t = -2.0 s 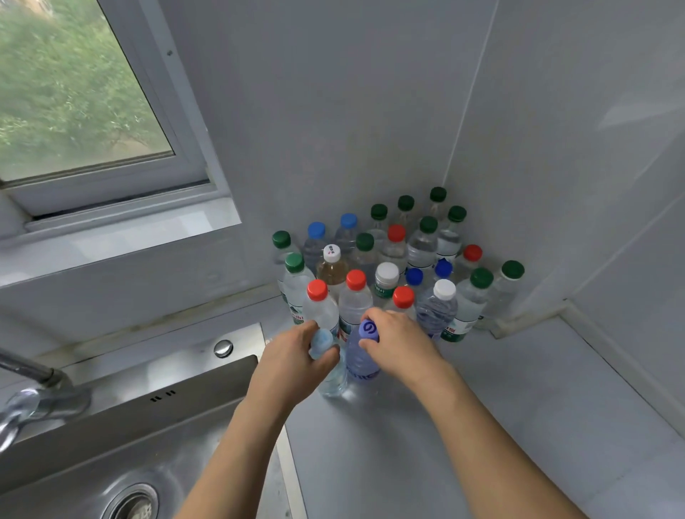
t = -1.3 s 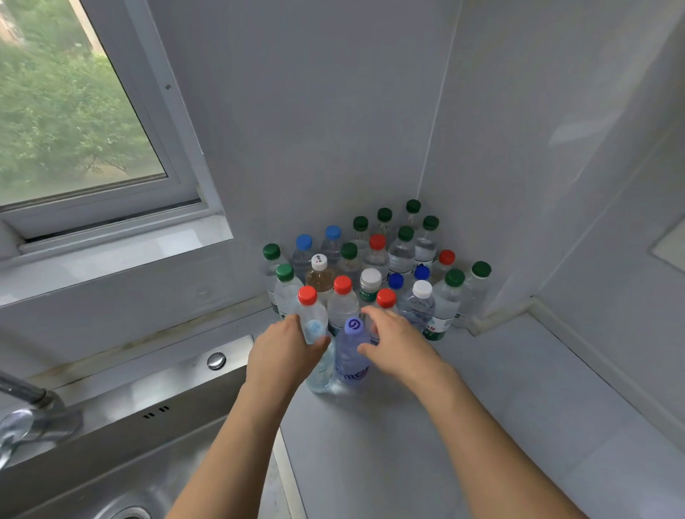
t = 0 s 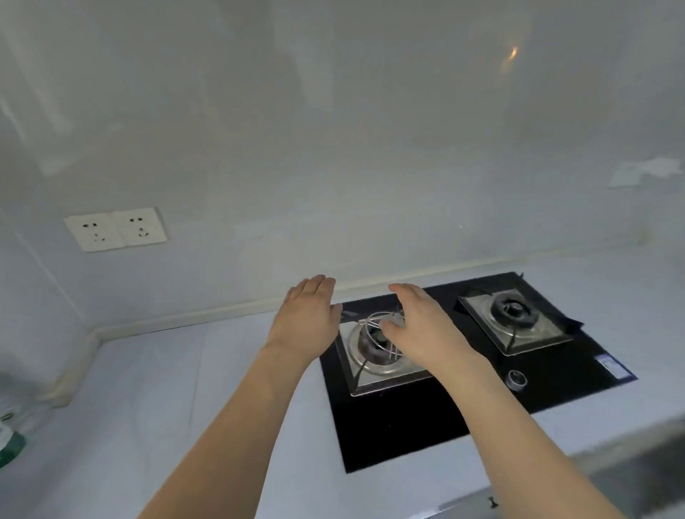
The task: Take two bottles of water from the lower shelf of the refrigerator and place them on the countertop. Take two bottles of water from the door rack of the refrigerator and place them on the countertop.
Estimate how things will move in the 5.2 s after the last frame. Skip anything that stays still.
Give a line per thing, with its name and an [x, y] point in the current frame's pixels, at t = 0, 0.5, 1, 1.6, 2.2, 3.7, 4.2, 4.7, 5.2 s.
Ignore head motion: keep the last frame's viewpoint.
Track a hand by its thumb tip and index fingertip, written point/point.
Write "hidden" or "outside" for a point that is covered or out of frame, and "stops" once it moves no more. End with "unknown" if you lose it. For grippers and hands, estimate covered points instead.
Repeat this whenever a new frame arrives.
left hand: [338, 297]/[331, 270] outside/[678, 296] outside outside outside outside outside outside outside
right hand: [382, 316]/[388, 279] outside outside outside outside outside outside outside unknown

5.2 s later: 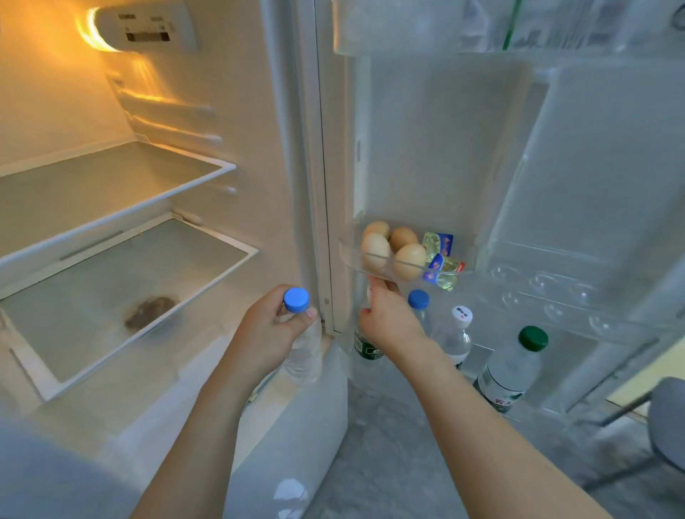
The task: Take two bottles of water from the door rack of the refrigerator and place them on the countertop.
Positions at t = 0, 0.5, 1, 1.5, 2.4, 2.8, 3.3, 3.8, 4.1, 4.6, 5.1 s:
clear bottle with blue cap: [302, 342] [288, 337] [269, 334] [185, 462] hidden hidden hidden hidden hidden hidden hidden
green-label bottle with white cap: [368, 330] [359, 326] [340, 305] [256, 388] hidden hidden hidden hidden hidden hidden hidden
left hand: [312, 308]/[311, 300] [295, 304]/[294, 296] [273, 297]/[270, 290] [171, 410]/[162, 408] unknown
right hand: [373, 311]/[372, 268] [352, 311]/[360, 296] [327, 285]/[335, 263] [221, 364]/[225, 332] unknown

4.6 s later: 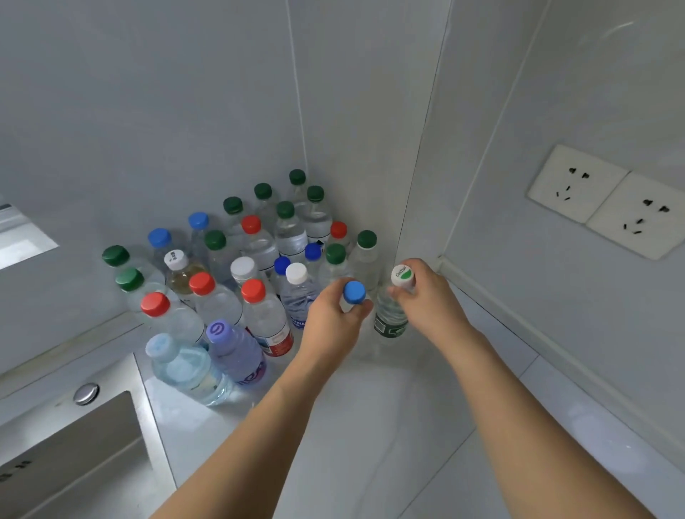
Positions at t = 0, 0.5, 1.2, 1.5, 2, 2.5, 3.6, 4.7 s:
left hand: [368, 298]/[361, 284] [366, 289]/[350, 266] outside outside unknown
right hand: [388, 287]/[396, 270] [410, 294]/[422, 261] outside unknown

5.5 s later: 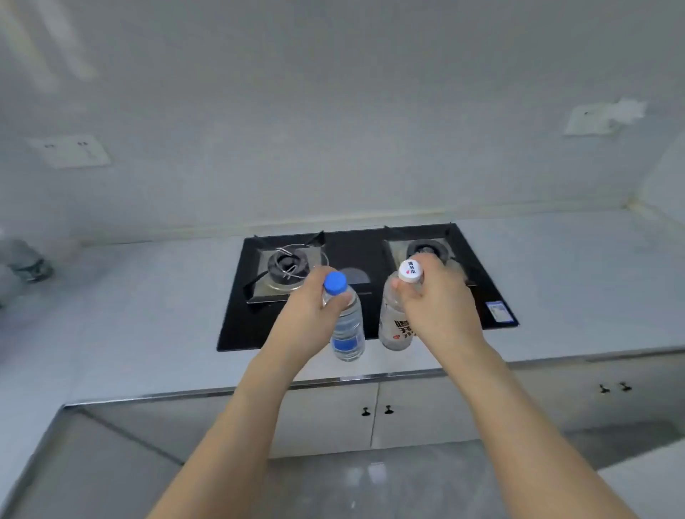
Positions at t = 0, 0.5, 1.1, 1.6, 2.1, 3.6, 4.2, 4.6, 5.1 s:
blue-label bottle with blue cap: [345, 320] [4, 378] outside outside outside outside stops
white-label bottle with white cap: [399, 309] [72, 332] outside outside outside outside stops
left hand: [347, 287]/[342, 272] [19, 339]/[14, 331] outside outside outside [97, 225]/[101, 211] [299, 230]/[306, 210] [446, 269]/[451, 247] [628, 303]/[638, 281]
right hand: [400, 273]/[407, 264] [68, 298]/[84, 284] outside outside outside [125, 225]/[138, 209] [328, 243]/[349, 224] [492, 290]/[514, 272] outside

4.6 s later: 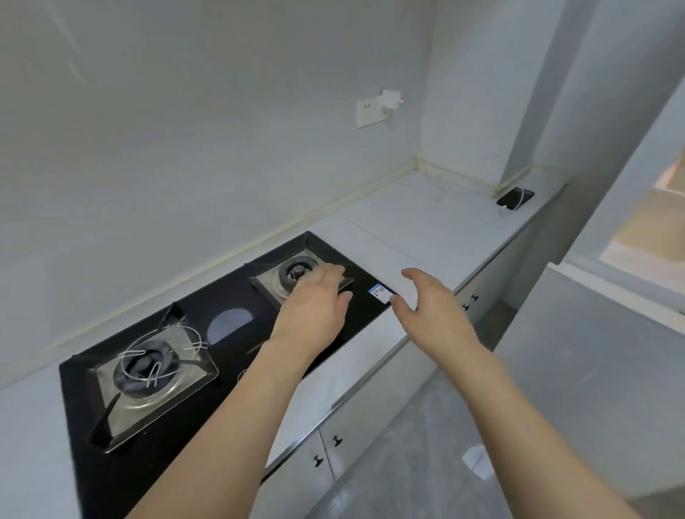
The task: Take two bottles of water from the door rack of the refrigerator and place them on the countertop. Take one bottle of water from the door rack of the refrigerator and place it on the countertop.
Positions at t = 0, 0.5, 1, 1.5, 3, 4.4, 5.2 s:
left hand: [347, 290]/[340, 265] [482, 251]/[478, 231] [637, 281]/[628, 258] outside [618, 290]/[603, 266] outside outside
right hand: [396, 291]/[403, 265] [541, 262]/[551, 242] outside outside outside unknown

